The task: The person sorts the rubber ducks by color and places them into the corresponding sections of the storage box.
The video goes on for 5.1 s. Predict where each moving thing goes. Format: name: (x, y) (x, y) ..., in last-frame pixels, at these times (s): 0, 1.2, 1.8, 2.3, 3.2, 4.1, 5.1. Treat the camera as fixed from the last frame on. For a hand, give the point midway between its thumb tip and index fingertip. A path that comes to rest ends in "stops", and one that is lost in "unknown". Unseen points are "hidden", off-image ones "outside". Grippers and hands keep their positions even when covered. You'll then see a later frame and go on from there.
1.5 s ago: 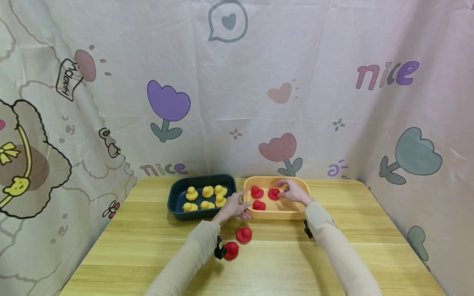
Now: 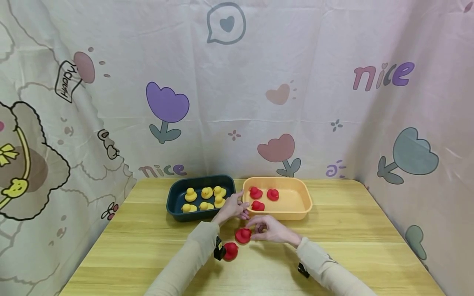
red rubber duck: (243, 235) (246, 237) (250, 234) (256, 228) (268, 211) (276, 200) (274, 207)
right hand: (244, 236) (242, 239) (248, 237) (255, 230) (267, 212) (274, 201) (272, 209)

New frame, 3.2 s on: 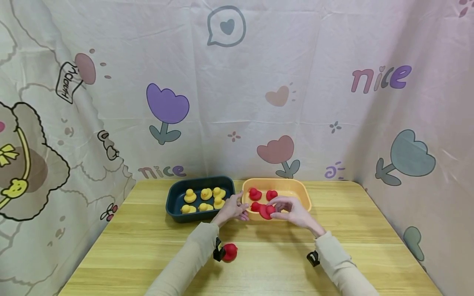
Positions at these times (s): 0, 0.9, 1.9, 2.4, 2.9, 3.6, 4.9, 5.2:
red rubber duck: (267, 211) (275, 201) (274, 208) stops
right hand: (266, 213) (274, 202) (271, 210) (272, 210) (266, 214) (240, 247) (228, 260) (229, 261)

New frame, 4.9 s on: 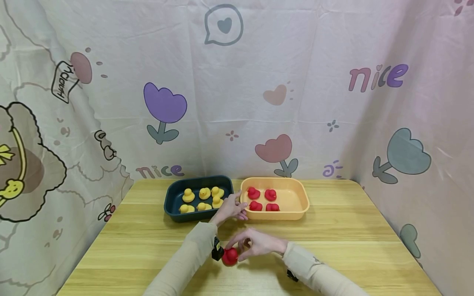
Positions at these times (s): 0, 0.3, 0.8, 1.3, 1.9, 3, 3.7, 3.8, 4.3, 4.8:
red rubber duck: (230, 257) (232, 257) (234, 255) (238, 248) (248, 241) (278, 211) (286, 201) (286, 200) (286, 202) (286, 206)
right hand: (227, 259) (228, 260) (229, 261) (234, 253) (245, 244) (275, 213) (284, 202) stops

